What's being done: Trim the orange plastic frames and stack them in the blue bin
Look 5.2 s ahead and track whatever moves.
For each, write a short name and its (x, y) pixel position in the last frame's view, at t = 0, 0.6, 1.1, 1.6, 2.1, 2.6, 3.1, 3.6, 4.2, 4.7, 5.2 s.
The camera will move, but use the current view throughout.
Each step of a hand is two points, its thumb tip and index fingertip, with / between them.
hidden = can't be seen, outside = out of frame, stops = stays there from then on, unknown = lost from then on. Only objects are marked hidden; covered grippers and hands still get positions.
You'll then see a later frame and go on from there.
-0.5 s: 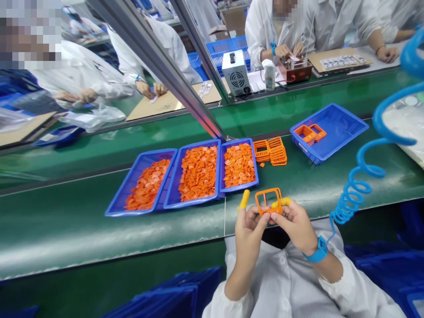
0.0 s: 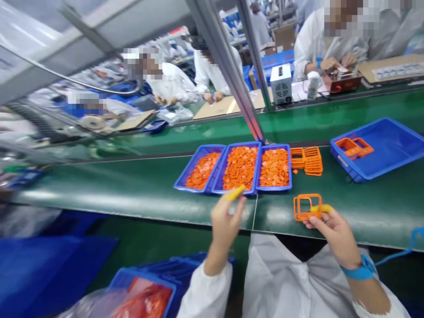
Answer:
orange plastic frame: (304, 208) (302, 210) (303, 209) (300, 206) (299, 208) (307, 203) (339, 197) (333, 194) stops
orange plastic frame: (311, 206) (306, 207) (306, 205) (302, 204) (303, 206) (303, 206) (304, 208) (301, 208) (303, 206) stops
left hand: (241, 198)/(242, 189) (202, 173)/(202, 174) (233, 197)/(237, 194) (297, 216)/(299, 217) (299, 217)/(290, 210) (287, 209)/(290, 206) (303, 221)/(305, 208) (302, 220)/(300, 218) (306, 221)/(305, 214) stops
right hand: (308, 216)/(306, 212) (307, 214)/(304, 211) (308, 212)/(304, 208) (305, 214)/(302, 210) (302, 218)/(300, 215) (311, 211)/(308, 203) (344, 206)/(347, 208) (278, 171)/(276, 172) (271, 170)/(272, 169) (273, 171)/(270, 170) (270, 168)/(269, 169)

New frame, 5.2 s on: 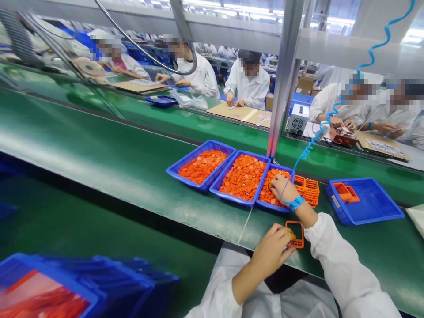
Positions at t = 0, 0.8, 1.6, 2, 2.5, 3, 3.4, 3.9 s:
orange plastic frame: (295, 234) (293, 230) (291, 227) (290, 228) (288, 225) stops
left hand: (294, 253)/(295, 243) (294, 245)/(297, 237) (291, 243)/(294, 236) (291, 241)/(293, 236) (285, 239)/(290, 245) (293, 242)/(292, 239) (291, 240)/(292, 239) (289, 238)/(293, 241)
right hand: (271, 188)/(270, 189) (311, 231)/(310, 233) (303, 239)/(301, 237) (305, 236)/(299, 230) (308, 237)/(304, 227) (300, 246)/(297, 225) (299, 245)/(293, 229) (296, 239)/(289, 236)

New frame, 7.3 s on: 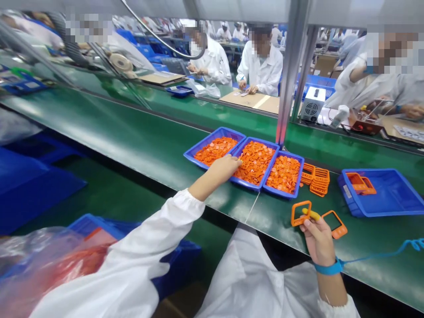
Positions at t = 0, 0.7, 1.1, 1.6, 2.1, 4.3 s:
right hand: (305, 219)/(305, 212) (302, 216)/(301, 214) (300, 216)/(300, 214) (297, 216)/(298, 212) stops

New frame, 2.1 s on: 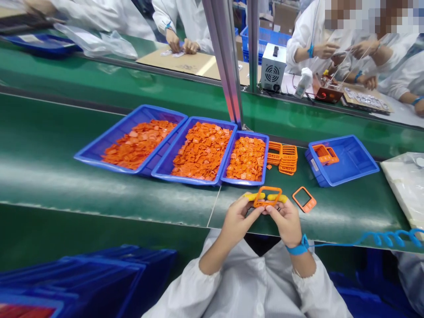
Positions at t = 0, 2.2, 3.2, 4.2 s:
left hand: (263, 207)/(263, 199) (146, 123)/(147, 125) (257, 202)/(255, 200) (265, 204)/(264, 199)

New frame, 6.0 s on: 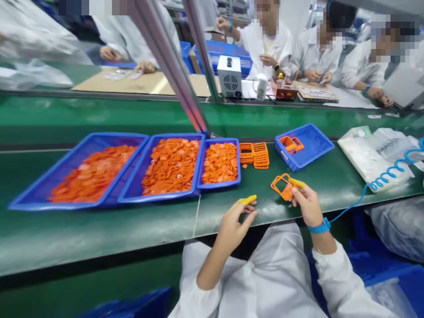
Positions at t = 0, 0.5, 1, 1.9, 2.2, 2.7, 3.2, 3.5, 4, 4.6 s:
orange plastic frame: (280, 185) (281, 188) (308, 159) (294, 143) (288, 144) (291, 141) (294, 141) stops
orange plastic frame: (286, 186) (281, 186) (309, 157) (295, 142) (288, 143) (291, 140) stops
stack of orange plastic frames: (260, 155) (260, 155) (260, 155) (260, 155) (260, 155) (260, 155) (259, 155) (262, 160) (262, 166) (264, 164)
left hand: (255, 211)/(257, 202) (277, 196)/(283, 184) (277, 182)/(280, 163) (278, 189)/(285, 184) (278, 189)/(284, 184) (278, 189)/(284, 186) (280, 191)/(283, 190) stops
right hand: (289, 189)/(286, 183) (282, 192)/(282, 182) (303, 167)/(307, 152) (297, 151)/(298, 139) (287, 153)/(282, 138) (282, 147)/(289, 145) (260, 166)/(256, 154) (262, 166)/(261, 155) (264, 167)/(259, 157) (267, 169)/(262, 151)

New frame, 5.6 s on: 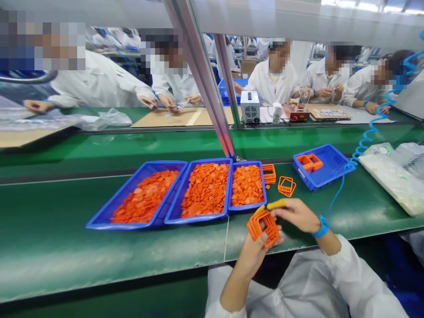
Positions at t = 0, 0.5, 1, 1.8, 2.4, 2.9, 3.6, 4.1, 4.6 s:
orange plastic frame: hidden hidden hidden hidden hidden (277, 218) (288, 215) stops
left hand: (266, 233)/(265, 211) (253, 233)/(257, 210) (261, 230)/(261, 213) (268, 225)/(267, 212) (274, 230)/(271, 213) (267, 227)/(267, 213) (262, 226)/(264, 214) (262, 223)/(263, 211) (263, 222)/(263, 211)
right hand: (275, 211)/(266, 208) (268, 189)/(265, 189) (278, 219)/(276, 218) (277, 224)/(276, 222) (277, 228)/(280, 217) (284, 223)/(284, 215) (251, 197)/(247, 198) (248, 198)/(247, 198) (248, 195)/(246, 197)

